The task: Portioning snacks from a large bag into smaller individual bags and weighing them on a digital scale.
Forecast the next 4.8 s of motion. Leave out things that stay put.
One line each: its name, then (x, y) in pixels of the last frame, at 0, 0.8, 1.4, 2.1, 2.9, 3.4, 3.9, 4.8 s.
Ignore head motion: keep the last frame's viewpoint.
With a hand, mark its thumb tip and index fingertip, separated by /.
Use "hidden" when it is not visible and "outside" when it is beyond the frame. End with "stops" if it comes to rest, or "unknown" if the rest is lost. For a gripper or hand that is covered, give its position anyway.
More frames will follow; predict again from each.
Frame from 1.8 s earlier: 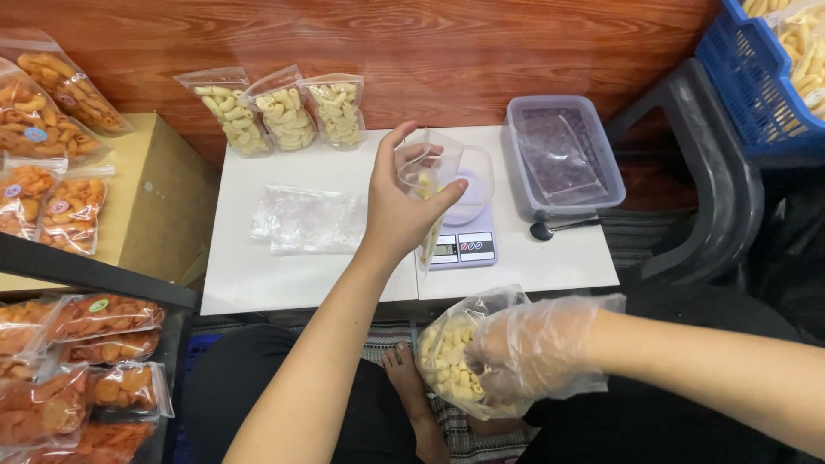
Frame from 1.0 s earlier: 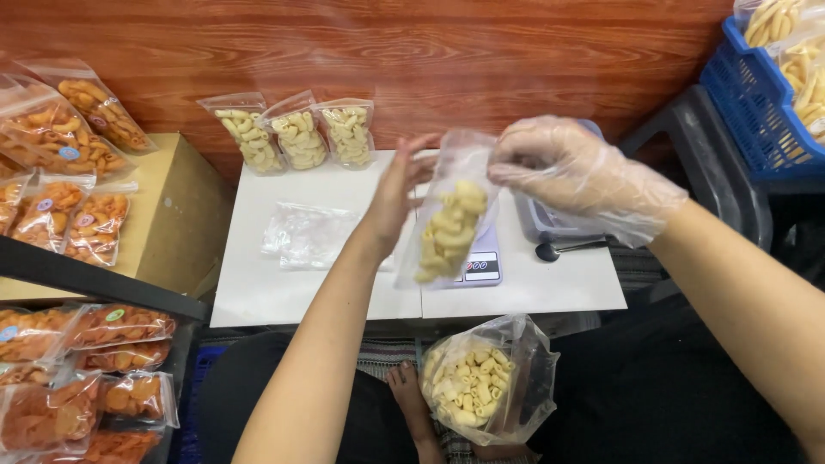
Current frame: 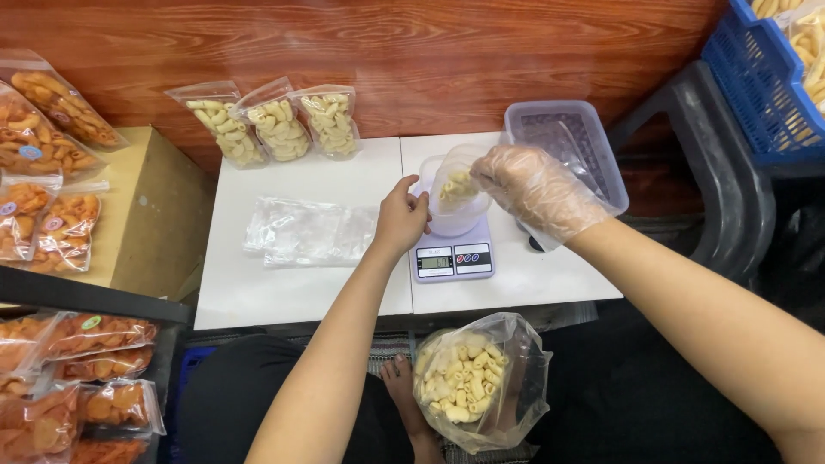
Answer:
small clear zip bag of tube snacks: (458, 184) (472, 196) (472, 196) (453, 242) (440, 240) (432, 221) (427, 213) (433, 221)
left hand: (422, 195)/(415, 180) (351, 162)/(354, 164) (408, 207)/(402, 176) (497, 292)/(483, 171) (477, 251)/(456, 205) (477, 256)/(443, 180) (467, 238)/(429, 164) (491, 253)/(442, 185)
right hand: (478, 182)/(474, 177) (573, 137)/(565, 143) (507, 205)/(496, 184) (477, 255)/(472, 261) (497, 278)/(472, 277) (483, 421)/(442, 379) (463, 383)/(458, 380) (410, 393)/(440, 390)

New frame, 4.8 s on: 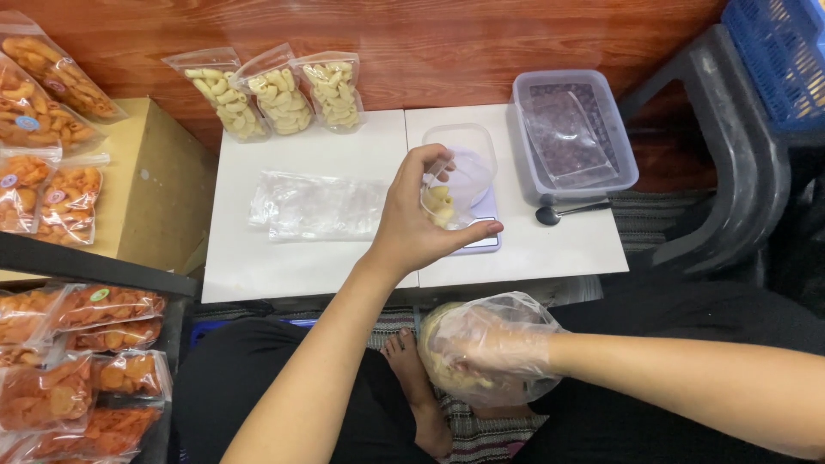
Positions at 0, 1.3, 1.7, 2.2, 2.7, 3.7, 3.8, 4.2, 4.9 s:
small clear zip bag of tube snacks: (440, 196) (485, 194) (486, 192) (487, 190) (489, 188) (465, 162) (465, 163) (461, 176) (449, 220)
handful of pale tube snacks: hidden (531, 153) (537, 151) (526, 163) (486, 190) hidden hidden hidden hidden
left hand: (499, 228)/(449, 158) (539, 213)/(481, 153) (541, 212)/(482, 150) (538, 214)/(483, 144) (531, 214)/(481, 143) (490, 205)/(473, 147) (482, 198)/(463, 148) (490, 202)/(478, 140) (447, 169)/(468, 145)
right hand: (416, 367)/(445, 366) (536, 92)/(519, 131) (559, 98)/(536, 129) (554, 97)/(549, 146) (572, 76)/(561, 139) (486, 148)/(486, 148) (489, 145)/(485, 157) (497, 172)/(483, 171) (466, 189)/(456, 201)

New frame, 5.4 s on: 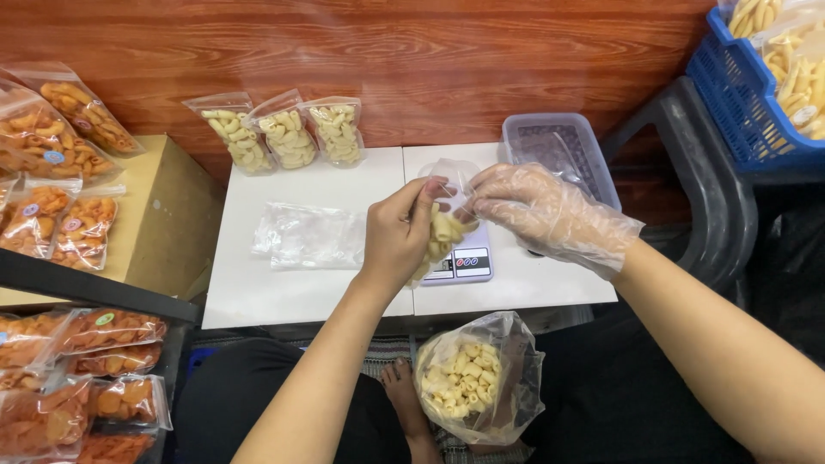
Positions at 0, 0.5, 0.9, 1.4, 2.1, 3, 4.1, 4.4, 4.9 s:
small clear zip bag of tube snacks: (442, 229) (469, 151) (468, 171) (463, 187) (467, 187) (441, 271) (414, 207) stops
left hand: (435, 185)/(451, 179) (395, 165)/(400, 150) (425, 207)/(409, 191) (408, 186)/(399, 182) (375, 170)/(374, 171) (467, 245)/(487, 207) (451, 224)/(424, 169) (449, 223)/(424, 170) (451, 222)/(413, 159)
right hand: (475, 206)/(470, 215) (512, 158)/(501, 150) (497, 167)/(485, 161) (503, 189)/(481, 179) (529, 166)/(513, 151) (467, 226)/(462, 228) (455, 392)/(459, 387) (466, 380)/(463, 376) (453, 388)/(452, 384)

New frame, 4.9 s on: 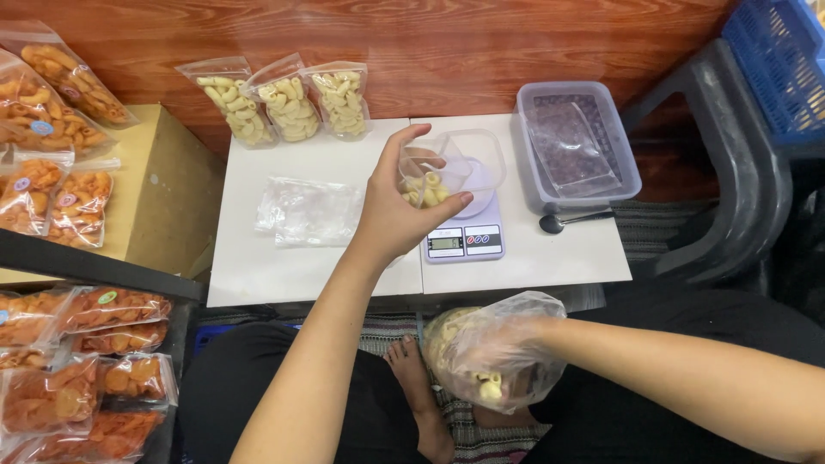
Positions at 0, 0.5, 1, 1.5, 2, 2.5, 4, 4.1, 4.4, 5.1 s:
small clear zip bag of tube snacks: (428, 180) (429, 184) (439, 190) (456, 202) (493, 218) (494, 211) (498, 213) (493, 207) (411, 171) (440, 228)
handful of pale tube snacks: hidden hidden hidden (555, 231) (528, 178) (534, 164) hidden hidden hidden hidden
left hand: (468, 199)/(427, 129) (467, 203)/(434, 138) (475, 208)/(449, 145) (491, 222)/(465, 155) (521, 245)/(508, 168) (525, 244)/(508, 165) (532, 240)/(511, 170) (522, 234)/(498, 161) (445, 172)/(403, 124) (467, 205)/(457, 176)
right hand: (464, 368)/(461, 363) (442, 371)/(466, 391) (478, 383)/(491, 364) (521, 183)/(521, 226) (527, 115)/(522, 156) (553, 120)/(529, 161) (525, 149)/(486, 182) (549, 146)/(507, 179) (503, 370)/(514, 366) (483, 217)/(480, 175)

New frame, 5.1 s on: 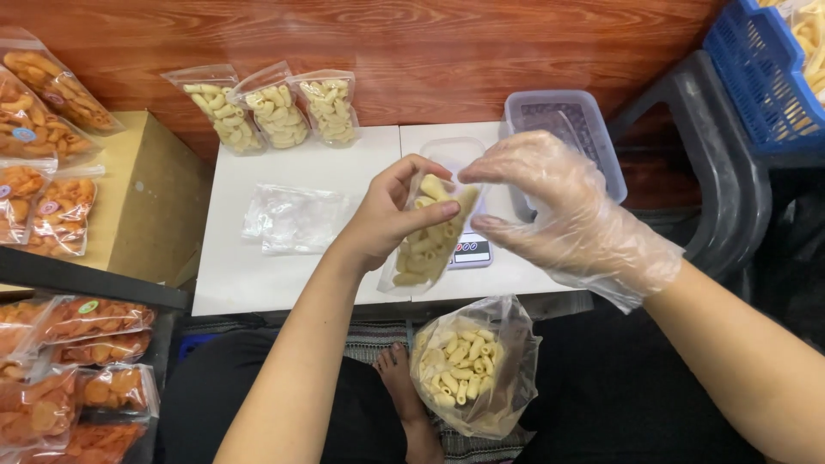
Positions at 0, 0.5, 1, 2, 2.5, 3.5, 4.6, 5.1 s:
small clear zip bag of tube snacks: (429, 233) (466, 235) (467, 220) (437, 220) (435, 222) (486, 117) (463, 160) (456, 141)
left hand: (455, 211)/(445, 182) (506, 237)/(475, 179) (501, 225)/(475, 160) (476, 229)/(460, 175) (479, 238)/(461, 197) (415, 174)/(403, 162) (223, 334)/(254, 308) unknown
right hand: (470, 222)/(466, 182) (490, 186)/(476, 184) (483, 191)/(468, 183) (477, 214)/(450, 204) (472, 233)/(459, 243) (521, 119)/(520, 106) (519, 159)/(504, 151) (585, 125)/(579, 106)

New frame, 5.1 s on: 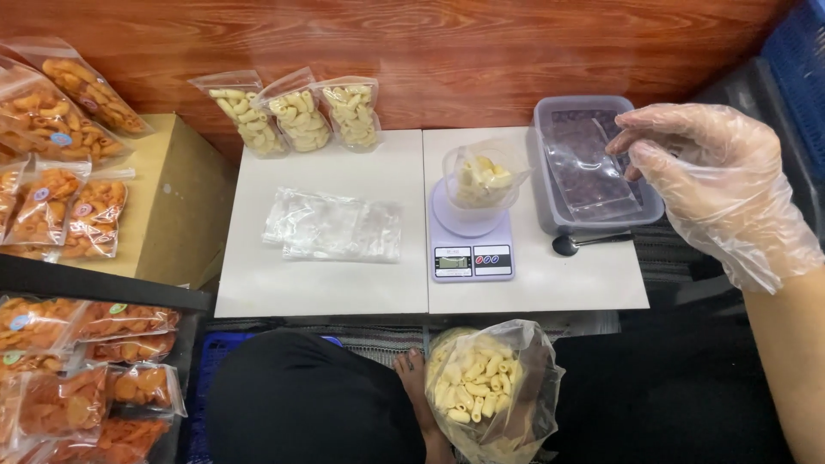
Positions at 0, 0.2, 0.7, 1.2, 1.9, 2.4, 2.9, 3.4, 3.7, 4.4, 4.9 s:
small clear zip bag of tube snacks: (482, 175) (482, 175) (482, 175) (482, 175) (482, 175) (482, 175) (482, 175) (504, 148) hidden (552, 243) (534, 260)
right hand: (627, 145)/(621, 124) (627, 141)/(626, 131) (516, 154)/(494, 165) (503, 169)/(510, 166) (516, 388)/(499, 374) (552, 398)/(547, 402) (566, 122)/(562, 74) (538, 118)/(539, 106) (572, 89)/(587, 90) (563, 203)/(537, 196) (554, 212)/(513, 202)

